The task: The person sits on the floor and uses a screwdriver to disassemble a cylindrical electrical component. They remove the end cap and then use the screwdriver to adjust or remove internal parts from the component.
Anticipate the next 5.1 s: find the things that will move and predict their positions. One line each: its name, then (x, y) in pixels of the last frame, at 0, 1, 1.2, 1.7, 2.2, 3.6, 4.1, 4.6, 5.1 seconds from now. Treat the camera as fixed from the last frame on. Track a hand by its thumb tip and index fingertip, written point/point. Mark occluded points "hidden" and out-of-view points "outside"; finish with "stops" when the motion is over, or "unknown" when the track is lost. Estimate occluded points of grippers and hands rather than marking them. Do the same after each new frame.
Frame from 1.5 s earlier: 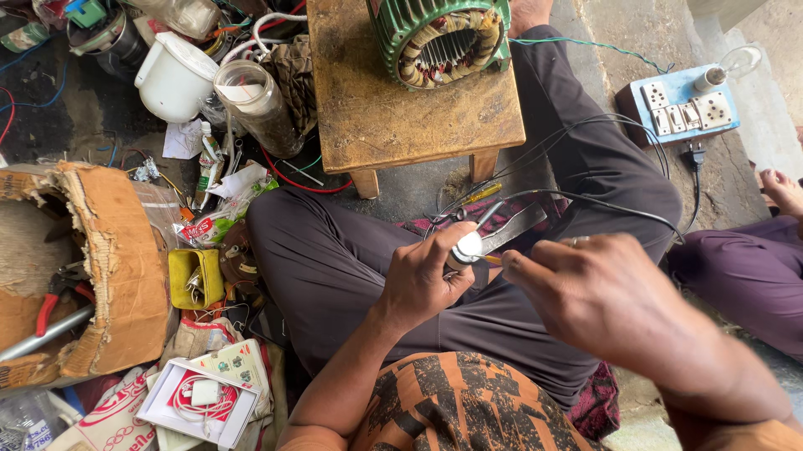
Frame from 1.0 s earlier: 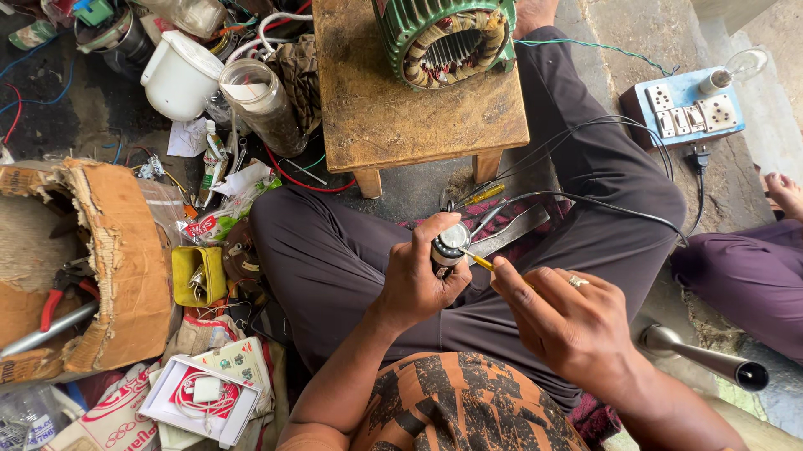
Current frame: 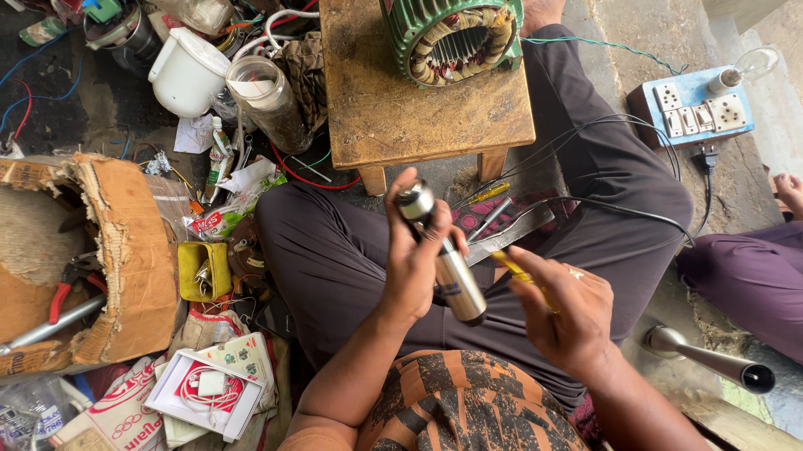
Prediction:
steel and black hand blender body: (442, 254) (494, 242) (499, 243) (515, 227) (425, 231) (449, 226) (433, 223) (469, 245) (489, 256)
yellow-handled screwdriver: (514, 268) (546, 252) (552, 252) (547, 234) hidden hidden hidden hidden hidden
left hand: (445, 215)/(416, 171) (466, 257)/(390, 202) (468, 278)/(451, 241) (485, 206)/(516, 170) (351, 191)/(421, 194) (478, 202)/(462, 214) (371, 167)/(377, 194) (401, 185)/(431, 197) (467, 316)/(478, 295)
right hand: (515, 279)/(520, 252) (564, 296)/(526, 260) (577, 287)/(528, 264) (570, 258)/(508, 259) (487, 313)/(476, 292) (450, 265)/(458, 250) (484, 275)/(500, 221) (498, 288)/(529, 255) (509, 274)/(547, 264)

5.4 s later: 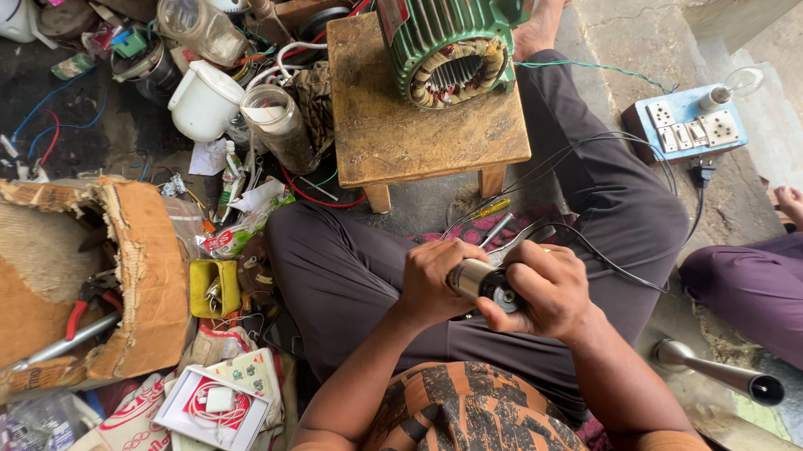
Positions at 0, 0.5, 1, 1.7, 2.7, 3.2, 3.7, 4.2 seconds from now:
steel and black hand blender body: (479, 281) (496, 313) (504, 313) (520, 317) (548, 282) (523, 272) (522, 255) (454, 257)
left hand: (506, 290)/(477, 253) (503, 319)/(496, 280) (503, 306)/(506, 276) (512, 294)/(501, 282) (505, 281)/(467, 263) (488, 253)/(462, 262) (479, 249)/(428, 228) (444, 243)/(456, 224)
right hand: (477, 296)/(517, 283) (464, 354)/(472, 334) (465, 310)/(469, 311) (530, 325)/(501, 316) (678, 280)/(601, 267) (567, 291)/(563, 260) (576, 284)/(579, 259) (625, 210)/(615, 209)

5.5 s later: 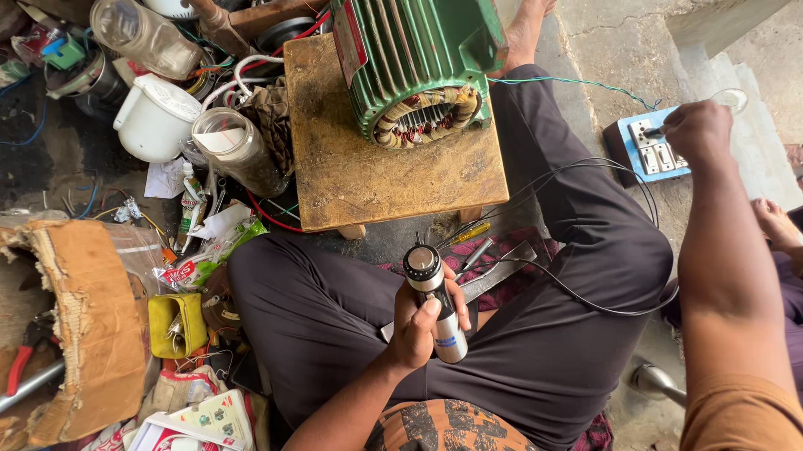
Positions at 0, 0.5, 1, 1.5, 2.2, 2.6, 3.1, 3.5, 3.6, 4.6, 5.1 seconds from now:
steel and black hand blender body: (437, 303) (445, 303) (441, 306) (444, 310) (427, 309) (423, 312) (406, 311) (387, 318) (382, 326) (487, 321) (497, 345)
left hand: (438, 302)/(450, 279) (447, 301)/(459, 274) (440, 302)/(451, 277) (451, 311)/(457, 280) (399, 276)/(429, 256) (392, 269)/(419, 251) (377, 273)/(402, 253) (350, 276)/(385, 260) (338, 285)/(387, 279) (453, 358)/(490, 300) (429, 322)/(434, 250)
right hand: (658, 125)/(658, 121) (648, 121)/(647, 119) (648, 119)/(644, 121) (644, 124)/(643, 118) (641, 140)/(644, 136) (645, 127)/(654, 134) (645, 141)/(653, 140) (628, 140)/(632, 132) (626, 142)/(628, 131) (457, 361)/(462, 319) (522, 406)/(486, 382)

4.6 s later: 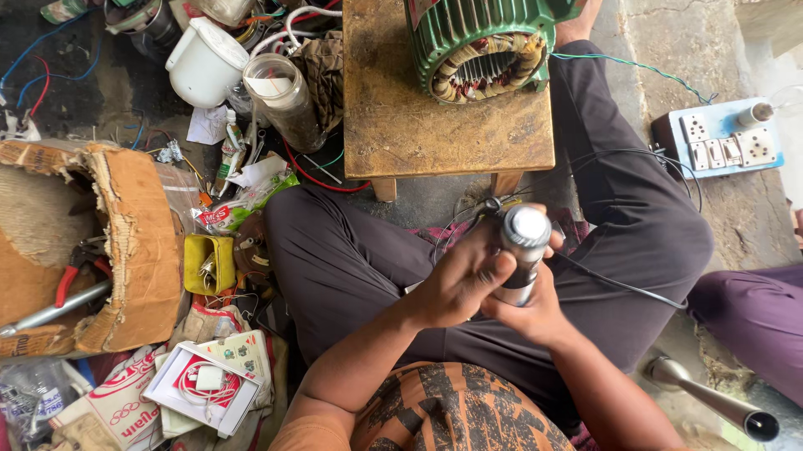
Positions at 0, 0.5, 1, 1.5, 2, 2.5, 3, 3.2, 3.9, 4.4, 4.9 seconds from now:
steel and black hand blender body: (522, 253) (531, 273) (524, 268) (505, 255) (508, 237) (485, 236) (484, 237) (487, 236) (509, 256) (510, 258) (501, 253)
left hand: (500, 255)/(533, 220) (484, 218)/(492, 161) (497, 206)/(508, 184) (457, 190)/(484, 170) (499, 228)/(510, 179) (425, 183)/(464, 163) (419, 170)/(462, 157) (420, 174)/(461, 164) (462, 228)/(505, 240) (466, 232)/(507, 243) (459, 218)/(495, 234)
right hand: (482, 302)/(489, 265) (551, 324)/(515, 308) (552, 311)/(503, 292) (510, 306)/(477, 272) (484, 282)/(505, 240) (487, 297)/(529, 261) (479, 304)/(527, 270) (483, 299)/(536, 267) (486, 262)/(534, 230) (485, 266)/(531, 233) (480, 279)/(522, 240)

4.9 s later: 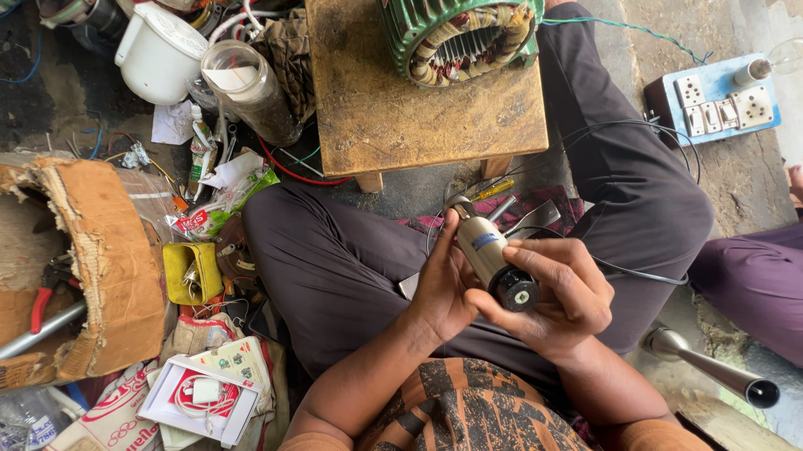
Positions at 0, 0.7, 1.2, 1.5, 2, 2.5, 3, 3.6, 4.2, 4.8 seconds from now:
steel and black hand blender body: (492, 254) (462, 241) (458, 242) (456, 244) (457, 246) (454, 248) (455, 251) (454, 250) (437, 249) (467, 257)
left hand: (444, 214)/(484, 229) (414, 205)/(457, 207) (410, 205)/(454, 206) (407, 205)/(452, 207) (406, 206)/(452, 207) (403, 207)/(448, 207) (405, 209)/(450, 208) (407, 209)/(453, 211) (390, 216)/(438, 207) (418, 221)/(465, 227)
right hand: (471, 290)/(515, 246) (512, 309)/(499, 270) (512, 313)/(500, 278) (511, 315)/(500, 282) (514, 322)/(502, 285) (505, 331)/(515, 282) (502, 332)/(517, 289) (497, 333)/(515, 296) (503, 343)/(516, 314) (494, 321)/(513, 261)

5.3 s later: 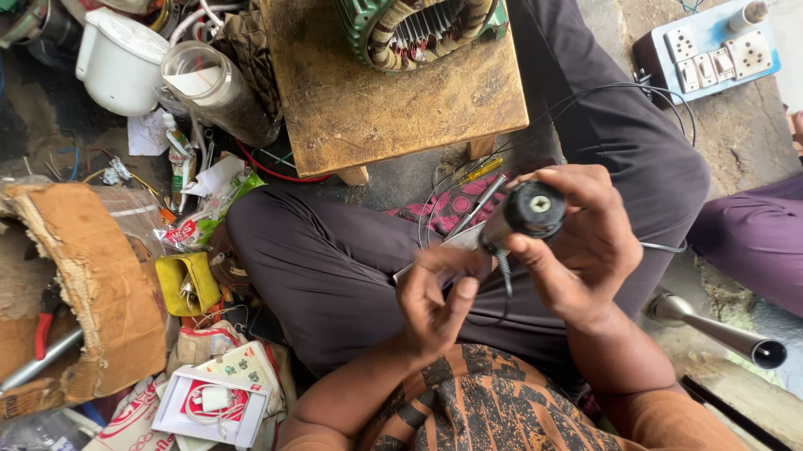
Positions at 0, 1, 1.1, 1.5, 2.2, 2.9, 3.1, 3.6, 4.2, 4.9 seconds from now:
steel and black hand blender body: (521, 219) (498, 228) (498, 228) (497, 229) (493, 234) (388, 239) (402, 250) (427, 273) (421, 261) (427, 239)
yellow-handled screwdriver: (481, 170) (481, 170) (481, 170) (481, 170) (481, 170) (481, 170) (481, 170) (462, 172) (480, 256) (473, 265)
left hand: (477, 285)/(484, 280) (517, 290)/(503, 244) (519, 289)/(498, 245) (519, 288)/(498, 243) (513, 289)/(499, 244) (344, 228)/(375, 178) (363, 232)/(391, 187) (410, 263)/(420, 200) (424, 261)/(411, 196) (448, 256)/(424, 194)
right hand: (510, 244)/(548, 180) (514, 240)/(533, 173) (516, 241)/(534, 172) (515, 243)/(534, 170) (509, 249)/(528, 177) (491, 207)/(487, 193) (494, 198)/(485, 187) (464, 179)/(462, 176) (495, 239)/(500, 214) (518, 274)/(495, 247)

